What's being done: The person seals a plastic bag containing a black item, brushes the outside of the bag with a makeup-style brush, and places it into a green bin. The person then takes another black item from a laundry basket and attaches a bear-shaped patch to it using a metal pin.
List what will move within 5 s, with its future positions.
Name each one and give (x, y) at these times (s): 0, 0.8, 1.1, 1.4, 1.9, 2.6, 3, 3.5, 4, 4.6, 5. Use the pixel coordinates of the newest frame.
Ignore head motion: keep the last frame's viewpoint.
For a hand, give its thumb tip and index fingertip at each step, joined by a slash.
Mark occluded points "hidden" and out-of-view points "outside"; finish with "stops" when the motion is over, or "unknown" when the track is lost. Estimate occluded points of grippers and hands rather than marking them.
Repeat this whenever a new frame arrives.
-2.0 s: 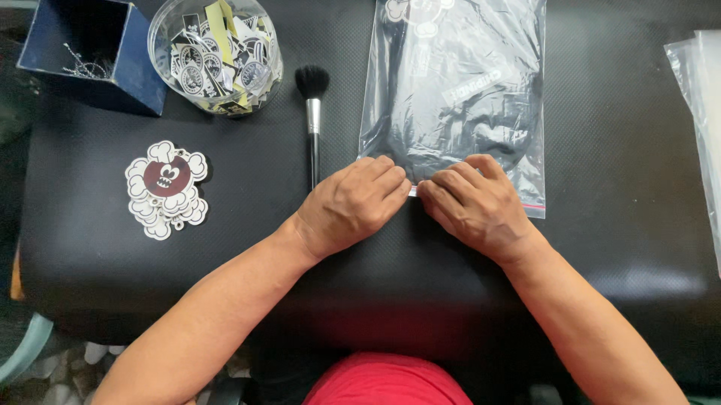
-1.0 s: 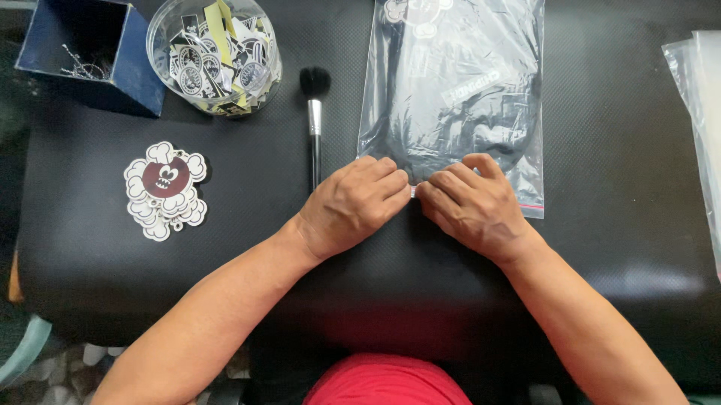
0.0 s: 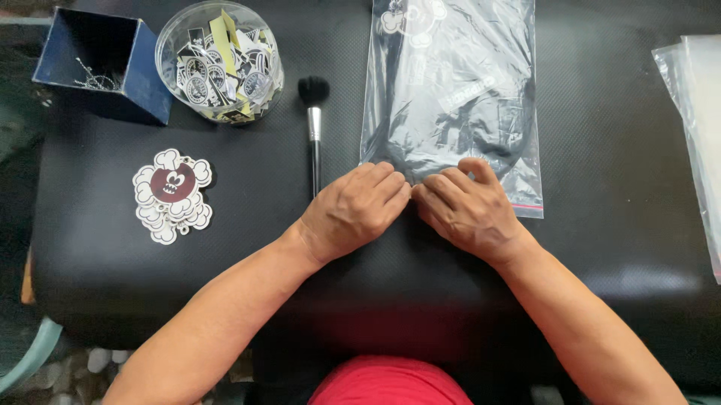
black makeup brush: (314, 138) (314, 138) (314, 138) (314, 138) (314, 138) (314, 138) (314, 138) (314, 138) (314, 138) (327, 144) (476, 127)
left hand: (402, 189)/(397, 195) (399, 182)/(396, 194) (395, 182)/(393, 194) (387, 182)/(387, 194) (390, 188)/(391, 191) (384, 203)/(383, 204) (370, 198)/(365, 202) (361, 206)/(358, 211) (378, 251)/(368, 242) (375, 255)/(361, 267) (360, 178)/(342, 165)
right hand: (423, 191)/(427, 194) (426, 186)/(429, 190) (429, 188)/(431, 191) (426, 193)/(434, 192) (438, 196)/(453, 196) (455, 204)/(459, 205) (462, 201)/(464, 203) (470, 205)/(473, 206) (405, 177)/(403, 171) (330, 155)/(325, 152) (485, 111)/(466, 114)

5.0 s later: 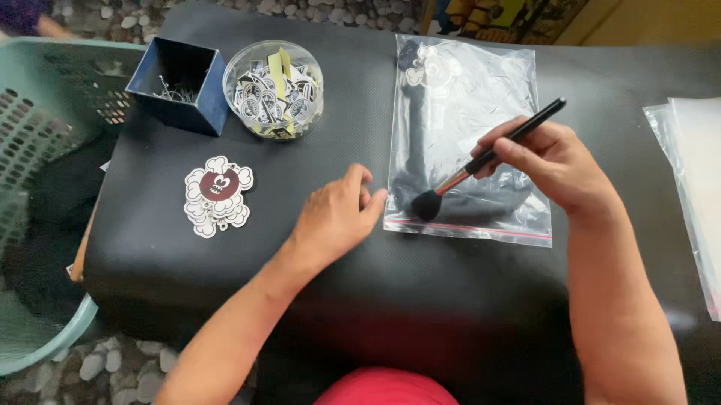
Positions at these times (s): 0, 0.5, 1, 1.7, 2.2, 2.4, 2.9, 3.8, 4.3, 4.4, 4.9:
black makeup brush: (488, 158) (546, 92) (539, 89) (560, 98) (489, 155) (494, 118) (482, 141) (572, 134) (617, 107) (586, 83) (505, 110)
left hand: (383, 196)/(366, 185) (399, 139)/(383, 132) (394, 145)/(384, 122) (393, 144)/(386, 124) (390, 138)/(383, 123) (390, 136)/(383, 123) (392, 138)/(385, 126) (411, 149)/(404, 127) (452, 252)/(458, 212) (453, 246)/(459, 221) (453, 226)/(461, 229)
right hand: (497, 144)/(480, 146) (556, 92)/(553, 83) (538, 87)/(542, 70) (569, 95)/(562, 88) (508, 143)/(491, 146) (507, 121)/(501, 109) (512, 133)/(495, 132) (615, 96)/(587, 123) (665, 81)/(635, 103) (602, 88)/(601, 82) (523, 110)/(522, 96)

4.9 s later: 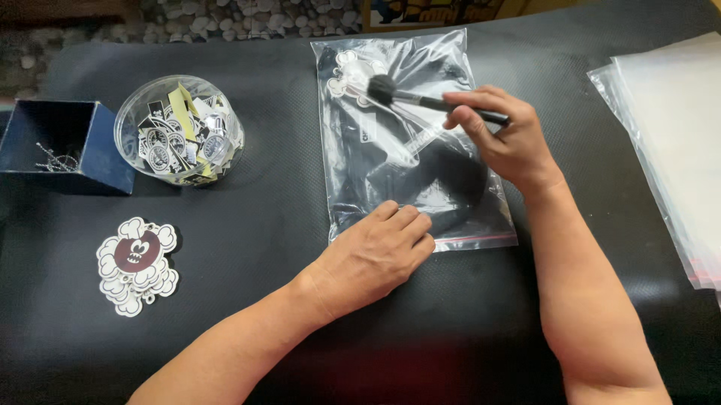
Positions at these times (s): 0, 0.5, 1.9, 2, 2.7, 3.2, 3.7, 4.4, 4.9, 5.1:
clear zip bag containing a black pouch with bear tag: (407, 139) (406, 139) (460, 173) (432, 193) (422, 205) stops
black makeup brush: (439, 105) (539, 104) (626, 112) (618, 109) (534, 79) (425, 163) (453, 127) (568, 92) (441, 156) (431, 128)
left hand: (405, 245)/(414, 246) (413, 238)/(406, 258) outside (395, 39)/(400, 44) (358, 81)/(346, 75) (338, 108)/(336, 107) (345, 105)/(336, 108) (342, 106)/(334, 106) (338, 103)/(335, 105) (336, 100)/(333, 102)
right hand: (458, 102)/(454, 87) (603, 63)/(553, 89) (608, 84)/(600, 110) (670, 27)/(612, 79) (543, 62)/(545, 81) (443, 156)/(427, 156) (468, 117)/(458, 120) (619, 35)/(570, 82) (459, 133)/(448, 152) (448, 130)/(439, 124)

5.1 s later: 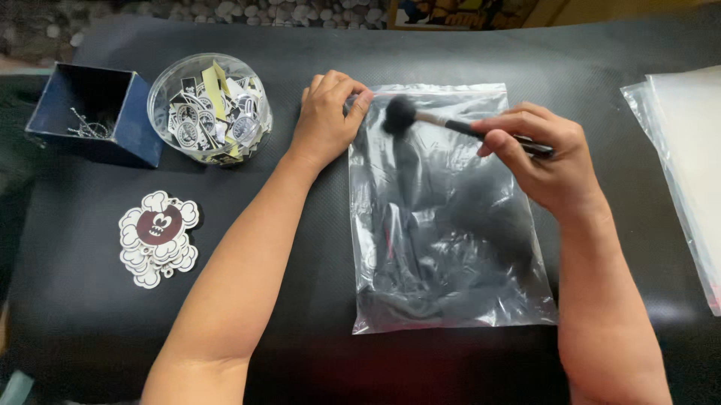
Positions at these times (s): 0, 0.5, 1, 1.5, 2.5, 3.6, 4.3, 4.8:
clear zip bag containing a black pouch with bear tag: (444, 205) (445, 208) (445, 208) (444, 205) hidden (396, 185) (453, 214) (657, 404)
black makeup brush: (469, 132) (440, 153) (362, 111) (311, 161) (322, 169) hidden hidden hidden
left hand: (368, 97)/(365, 99) (435, 154)/(424, 117) (379, 109)/(352, 132) (324, 151)/(298, 169) (372, 174)/(349, 162) (360, 139)/(359, 130) (416, 177)/(405, 183) (691, 355)/(688, 342)
right hand: (486, 135)/(476, 128) (460, 147)/(440, 145) (519, 138)/(536, 146) (502, 152)/(513, 156) unknown

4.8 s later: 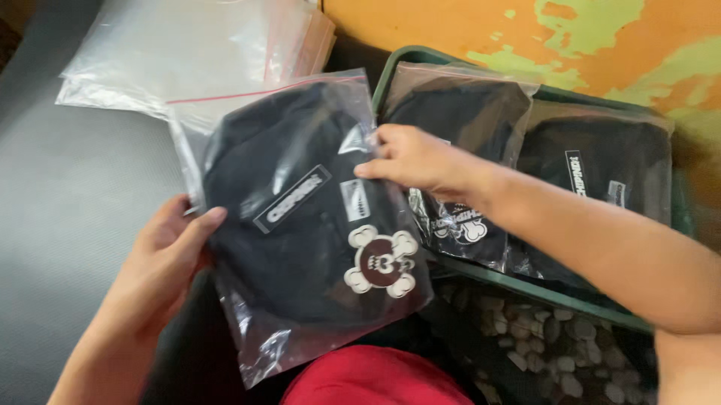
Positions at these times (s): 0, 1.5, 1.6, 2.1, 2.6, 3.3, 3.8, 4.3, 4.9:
clear zip bag containing a black pouch with bear tag: (302, 219) (576, 216) (580, 217) (584, 215) hidden hidden hidden hidden hidden
left hand: (218, 212)/(224, 200) (587, 315)/(596, 245) (590, 315)/(595, 245) (593, 336)/(617, 266) (410, 279)/(400, 234) outside outside outside outside
right hand: (358, 172)/(360, 160) (597, 193)/(623, 160) (594, 194)/(621, 162) (614, 165)/(620, 157) (395, 136)/(387, 105) outside outside outside outside

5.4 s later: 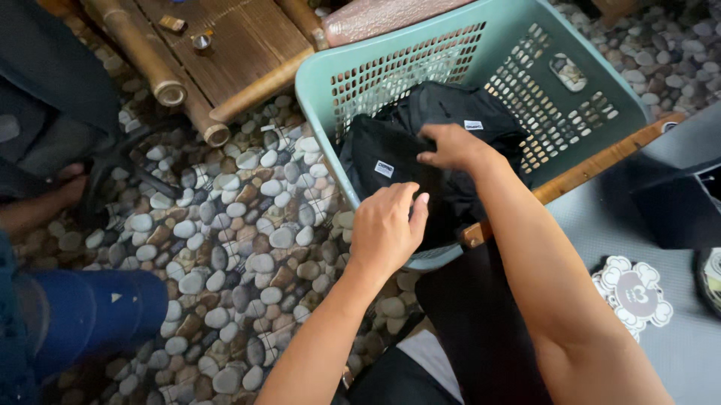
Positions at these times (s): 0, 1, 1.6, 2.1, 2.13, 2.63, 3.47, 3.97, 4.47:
black fabric pouch with white label: (397, 171) outside outside outside outside outside outside outside outside
left hand: (427, 197)/(418, 189) outside outside outside outside outside outside outside outside

